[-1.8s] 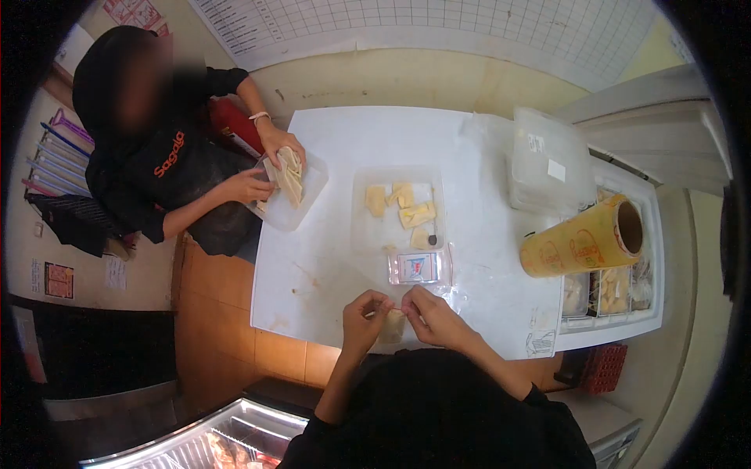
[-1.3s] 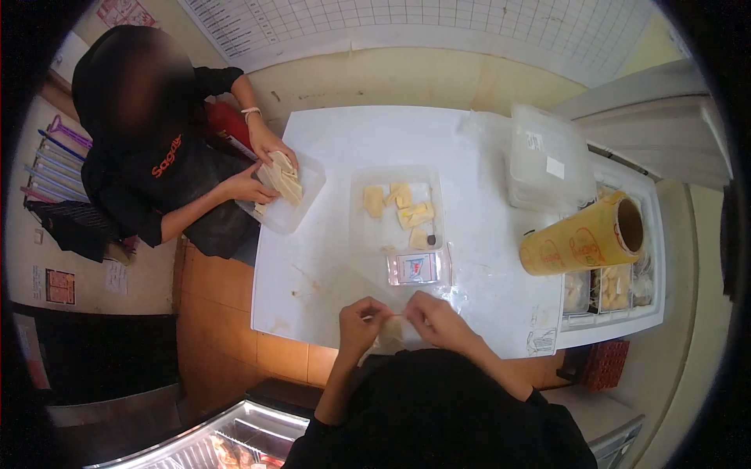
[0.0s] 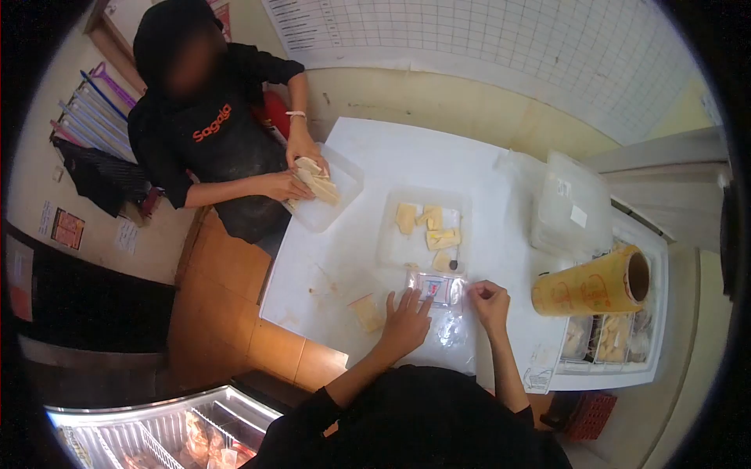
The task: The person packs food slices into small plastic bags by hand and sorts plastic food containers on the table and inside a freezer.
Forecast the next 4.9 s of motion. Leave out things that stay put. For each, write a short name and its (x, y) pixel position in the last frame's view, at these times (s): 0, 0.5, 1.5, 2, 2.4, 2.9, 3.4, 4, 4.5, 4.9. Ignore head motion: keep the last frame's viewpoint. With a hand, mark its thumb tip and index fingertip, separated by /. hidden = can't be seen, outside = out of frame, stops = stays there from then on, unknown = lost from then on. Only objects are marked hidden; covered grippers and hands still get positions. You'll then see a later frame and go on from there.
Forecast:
small clear zip bag with red seal: hidden (438, 290) (452, 299) (458, 305) (452, 310) (452, 310) (452, 309) (437, 309) (428, 307) (383, 300)
left hand: (428, 320)/(430, 297) (426, 317)/(429, 298) (439, 295)/(437, 301) (449, 307)/(451, 292) (450, 307)/(450, 307) (448, 321)/(443, 330) (452, 329)/(442, 332) (444, 333)/(444, 290) (433, 322)/(433, 295) (400, 304)/(387, 280)
right hand: (471, 290)/(473, 288) (466, 286)/(470, 285) (465, 302)/(467, 301) (470, 314)/(470, 313) (453, 324)/(454, 323) (449, 329)/(455, 328) (451, 325)/(458, 332) (464, 306)/(464, 303) (441, 304)/(447, 301) (426, 237)/(421, 223)

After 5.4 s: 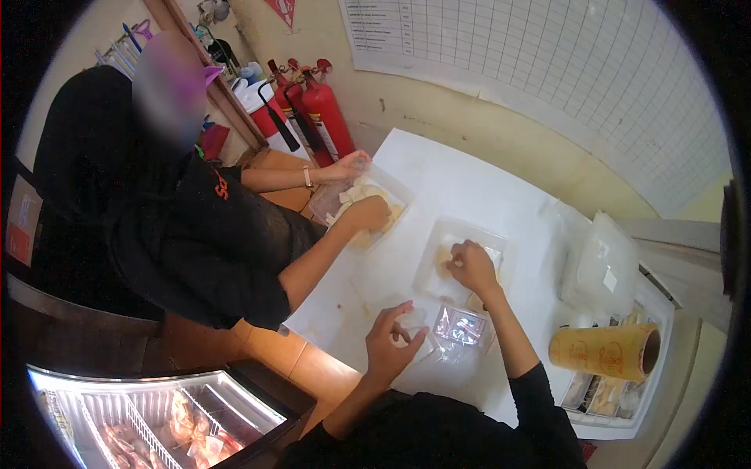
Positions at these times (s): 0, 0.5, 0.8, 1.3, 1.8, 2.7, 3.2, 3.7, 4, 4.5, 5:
small clear zip bag with red seal: (412, 329) (402, 324) (399, 327) (430, 313) (442, 311) (450, 317) (458, 330) (459, 330) (456, 332) (459, 340) (445, 360)
small stack of pale yellow food slices: (444, 260) (445, 263) (458, 281) (479, 289) (466, 306) (487, 304) (477, 332) (470, 327) (457, 327) (450, 345) (444, 360)
left hand: (423, 330)/(411, 307) (414, 326)/(400, 307) (412, 329)/(399, 311) (443, 321)/(431, 293) (452, 321)/(446, 292) (452, 330)/(453, 296) (459, 342)/(464, 311) (464, 346)/(468, 318) (461, 343)/(460, 314) (468, 358)/(469, 324) (458, 373)/(449, 357)
right hand: (450, 268)/(454, 258) (445, 272)/(449, 245) (459, 285)/(457, 270) (480, 296)/(490, 282) (466, 311)/(476, 301) (489, 309)/(480, 303) (479, 341)/(483, 331) (470, 336)/(473, 327) (468, 327)/(467, 322) (463, 335)/(467, 332) (495, 330)/(490, 326)

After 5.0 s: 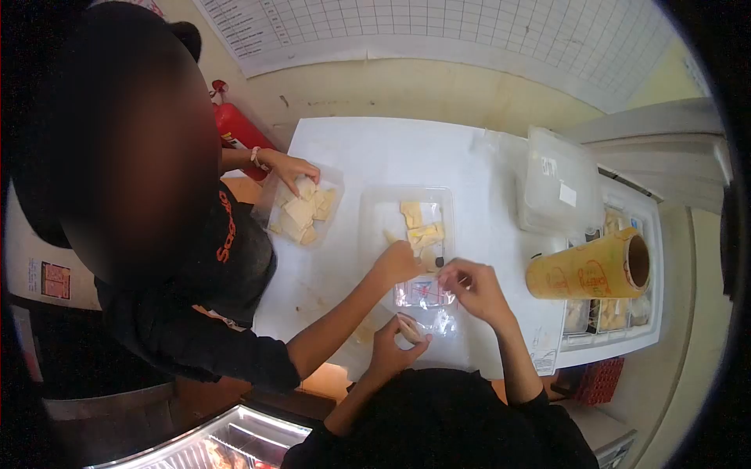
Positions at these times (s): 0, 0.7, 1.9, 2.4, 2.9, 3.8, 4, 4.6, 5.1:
small clear zip bag with red seal: (410, 331) (390, 319) (383, 330) (367, 379) (356, 365) (334, 336) (332, 329) (322, 323) (322, 318)
small stack of pale yellow food slices: (410, 331) (390, 319) (382, 331) hidden hidden (333, 336) (332, 329) (322, 323) (322, 318)
left hand: (428, 340)/(413, 327) (414, 322)/(394, 301) (401, 334)/(383, 316) (386, 381)/(366, 367) unknown
right hand: (446, 286)/(439, 284) (405, 269)/(393, 245) (443, 253)/(445, 251) (417, 260)/(420, 253) unknown

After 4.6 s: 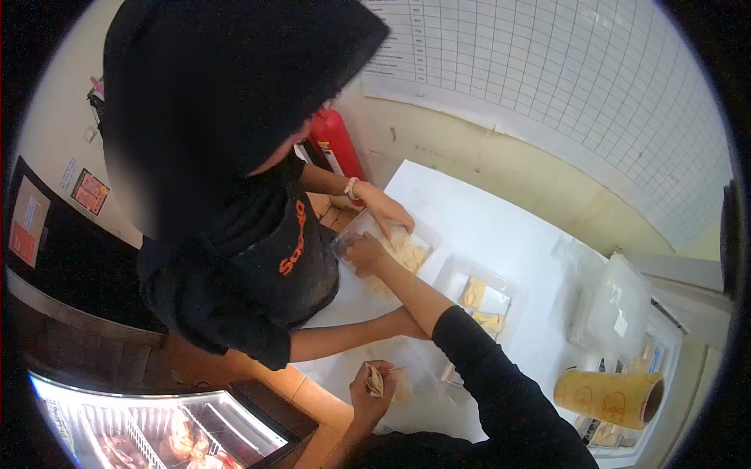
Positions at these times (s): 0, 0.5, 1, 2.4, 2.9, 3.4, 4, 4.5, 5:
small clear zip bag with red seal: (374, 380) (376, 375) (375, 353) (406, 349) (412, 355) (409, 363) (409, 373) stops
small stack of pale yellow food slices: (374, 380) (376, 375) (375, 353) (403, 352) (408, 357) (406, 366) (406, 374) stops
thin pale yellow food slice: hidden (350, 246) (390, 259) (414, 342) (422, 350) hidden hidden hidden hidden
left hand: (391, 376)/(386, 367) (392, 370)/(386, 362) (396, 359)/(380, 339) (423, 357)/(405, 331) (420, 360)/(414, 338) (421, 366)/(412, 350) (421, 372)/(407, 355) stops
right hand: (362, 271)/(352, 260) (355, 249)/(347, 239) (394, 265)/(389, 259) (434, 339)/(428, 334) (439, 347)/(433, 344) (437, 351)/(436, 346) (431, 381)/(429, 366) (429, 377)/(426, 364) (428, 369)/(431, 362)

